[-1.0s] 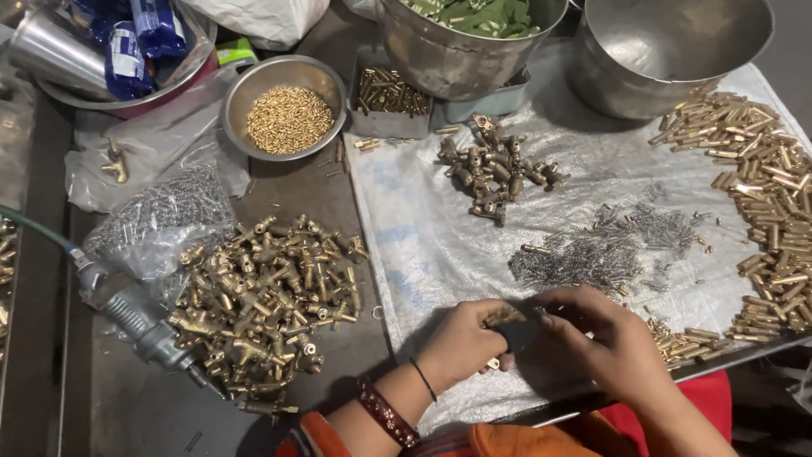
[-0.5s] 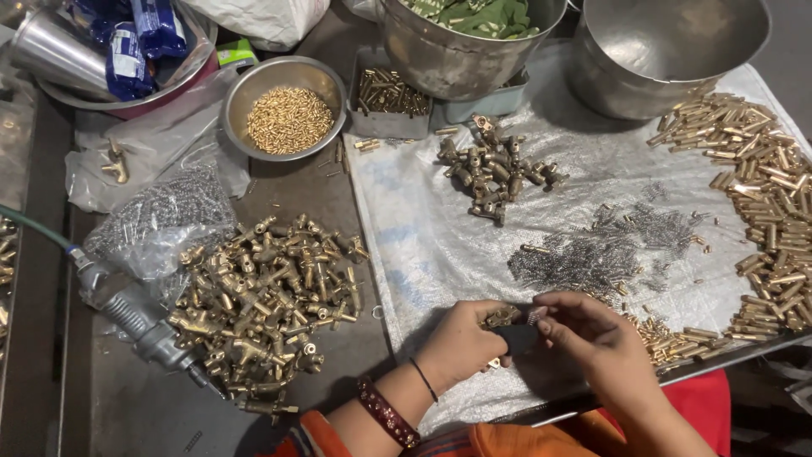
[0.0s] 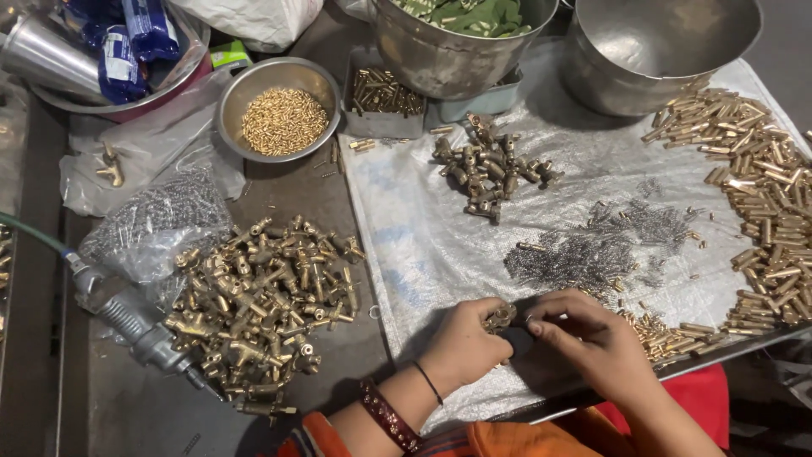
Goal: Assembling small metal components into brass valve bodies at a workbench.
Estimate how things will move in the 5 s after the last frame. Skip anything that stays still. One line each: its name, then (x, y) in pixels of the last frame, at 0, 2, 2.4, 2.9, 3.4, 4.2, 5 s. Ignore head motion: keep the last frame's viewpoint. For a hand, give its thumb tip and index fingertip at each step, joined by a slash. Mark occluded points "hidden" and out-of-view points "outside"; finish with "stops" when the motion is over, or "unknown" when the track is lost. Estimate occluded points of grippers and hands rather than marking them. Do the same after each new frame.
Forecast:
brass valve body: (500, 322) (503, 335) (504, 326) (515, 335) (496, 350) (485, 335) (485, 345)
left hand: (512, 343)/(516, 328) (510, 343)/(529, 330) (512, 342)/(529, 329) (511, 354)/(529, 338) (514, 338)/(526, 346) (495, 289)/(506, 321) (499, 313)/(513, 324)

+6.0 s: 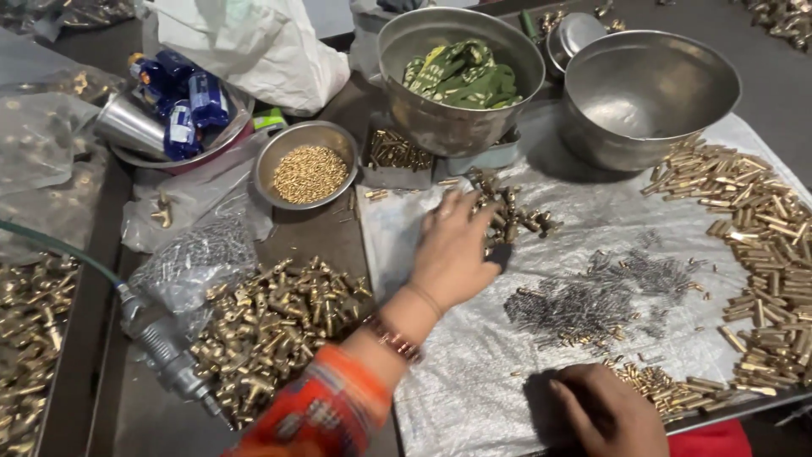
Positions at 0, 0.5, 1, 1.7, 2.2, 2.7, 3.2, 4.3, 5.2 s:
bunch of brass valve bodies: (506, 213) (513, 208) (502, 272) (478, 285) (490, 297) (505, 308) stops
brass valve body: hidden hidden hidden hidden hidden hidden hidden (500, 402) (513, 421)
left hand: (493, 262)/(490, 206) (520, 233)/(513, 189) (480, 292)/(483, 238) (439, 248)/(436, 215) (451, 286)/(460, 259) (442, 354)/(451, 325) (447, 411)/(467, 383) (511, 422)/(520, 398) (503, 445)/(520, 426)
right hand: (558, 390)/(564, 374) (555, 391)/(561, 379) (598, 314)/(600, 300) (534, 269)/(526, 259) (564, 367)/(556, 350) (540, 403)/(541, 386) (564, 398)/(557, 378) (750, 331)/(762, 330) (550, 402)/(541, 384)

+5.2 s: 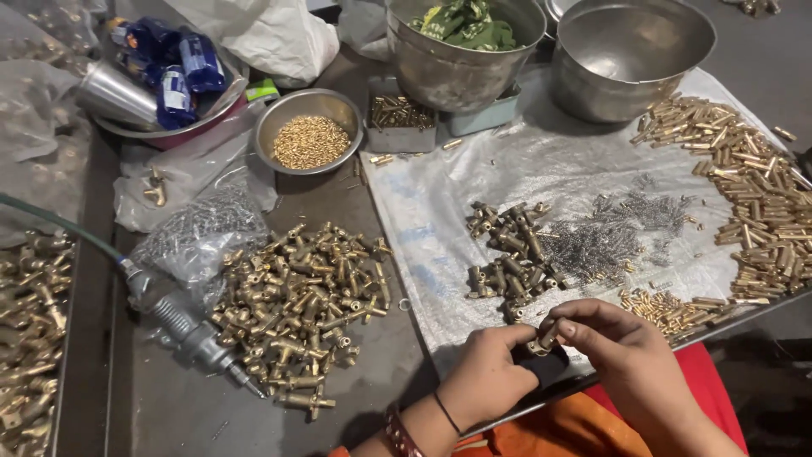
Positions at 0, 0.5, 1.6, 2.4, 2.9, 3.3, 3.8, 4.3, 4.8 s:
brass valve body: (539, 348) (536, 348) (512, 347) (520, 359) (518, 352) (517, 348) (515, 345) (523, 346) (525, 359)
left hand: (533, 371)/(546, 353) (558, 375)/(557, 371) (495, 310)/(514, 335) (513, 328)/(518, 350) (513, 322)/(525, 350) (513, 322)/(519, 355) (502, 320)/(514, 342) (508, 307)/(530, 341) (522, 345)/(540, 353)
right hand: (570, 326)/(559, 314) (566, 344)/(554, 331) (537, 351)/(530, 333) (533, 365)/(531, 347) (539, 355)/(539, 338) (539, 353)/(543, 340) (543, 352)/(546, 335) (553, 339)/(544, 327) (689, 287)/(690, 272)

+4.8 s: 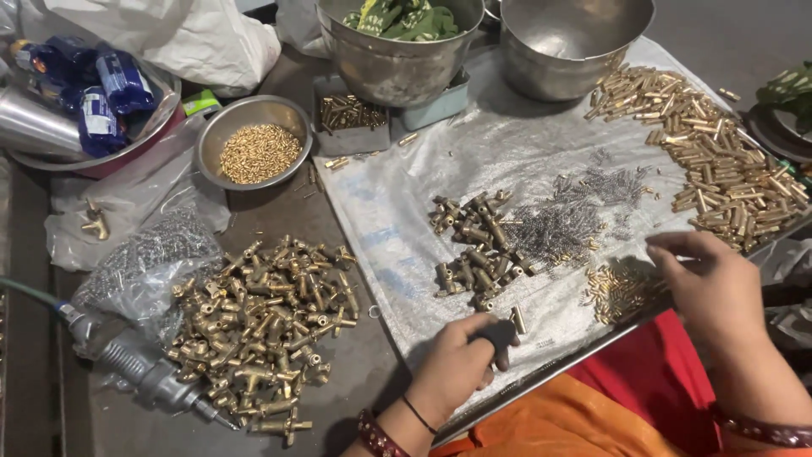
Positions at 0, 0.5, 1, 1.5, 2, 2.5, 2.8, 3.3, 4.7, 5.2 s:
brass valve body: (497, 349) (504, 350) (506, 343) (507, 347) (502, 337) (511, 351) (512, 351) (486, 334) (513, 363) (505, 359)
small brass tube: (518, 320) (518, 320) (518, 320) (523, 322) (528, 324) (523, 336) (526, 336) (482, 321) hidden hidden
left hand: (494, 335)/(512, 341) (510, 370)/(516, 351) (504, 368)/(512, 344) (502, 376)/(516, 346) (498, 362)/(511, 326) (517, 376)/(525, 362) (533, 371)/(538, 359) (475, 291)/(494, 324) (519, 360)/(530, 373) (510, 369)/(525, 363)
right hand: (648, 256)/(648, 241) (635, 265)/(628, 253) (616, 255)/(619, 249) (520, 329)/(525, 305) (544, 321)/(536, 307) (542, 331)/(529, 319) (545, 333)/(531, 320) (560, 306)/(550, 294) (505, 206)/(494, 179) (595, 214)/(588, 199)

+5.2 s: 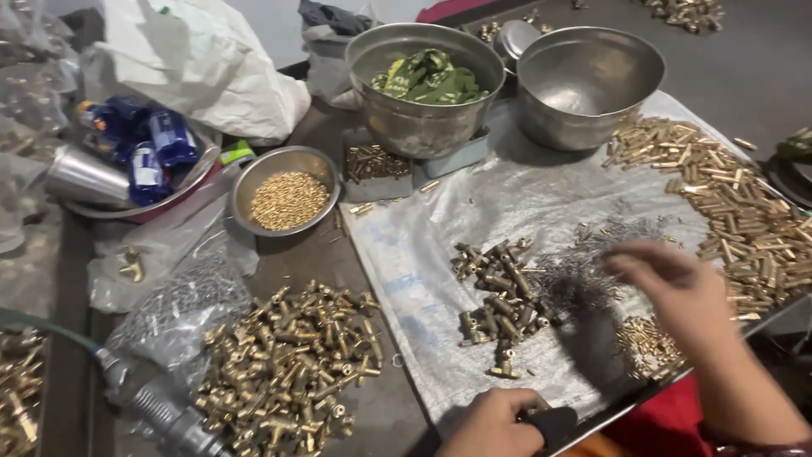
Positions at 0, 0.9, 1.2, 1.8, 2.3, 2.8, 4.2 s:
brass valve body: (529, 415) (530, 384) (523, 380) (539, 392) (535, 401) (532, 424) (507, 392)
small brass tube: hidden hidden hidden (552, 377) (547, 395) hidden hidden
left hand: (535, 427)/(551, 420) (543, 407)/(534, 395) (535, 401)/(535, 390) (534, 421)/(552, 403) (543, 428)/(558, 409) (548, 400)/(552, 425) (494, 363)/(510, 376)
right hand: (620, 269)/(613, 253) (712, 275)/(714, 268) (634, 350)/(619, 331) (573, 371)/(557, 365) (561, 392)/(548, 384) (560, 424)/(548, 402) (527, 397)/(524, 379)

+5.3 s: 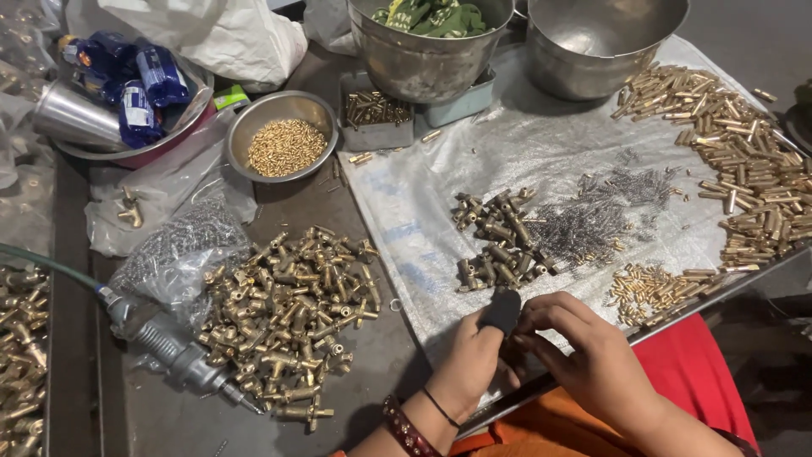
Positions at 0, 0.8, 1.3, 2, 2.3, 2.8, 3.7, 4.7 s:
brass valve body: (513, 347) (488, 328) (521, 348) (523, 345) (521, 345) (519, 334) (518, 330) (530, 344)
left hand: (502, 318)/(525, 322) (507, 332)/(503, 293) (533, 366)/(537, 348) (527, 360)/(537, 326) (534, 361)/(543, 342) (525, 353)/(539, 329) (519, 351)/(528, 330) (528, 363)/(541, 342)
right hand: (524, 344)/(528, 328) (539, 305)/(535, 276) (630, 265)/(640, 253) (559, 326)/(550, 309) (548, 344)/(551, 334) (732, 237)/(736, 223) (563, 348)/(543, 320) (562, 318)/(546, 307)

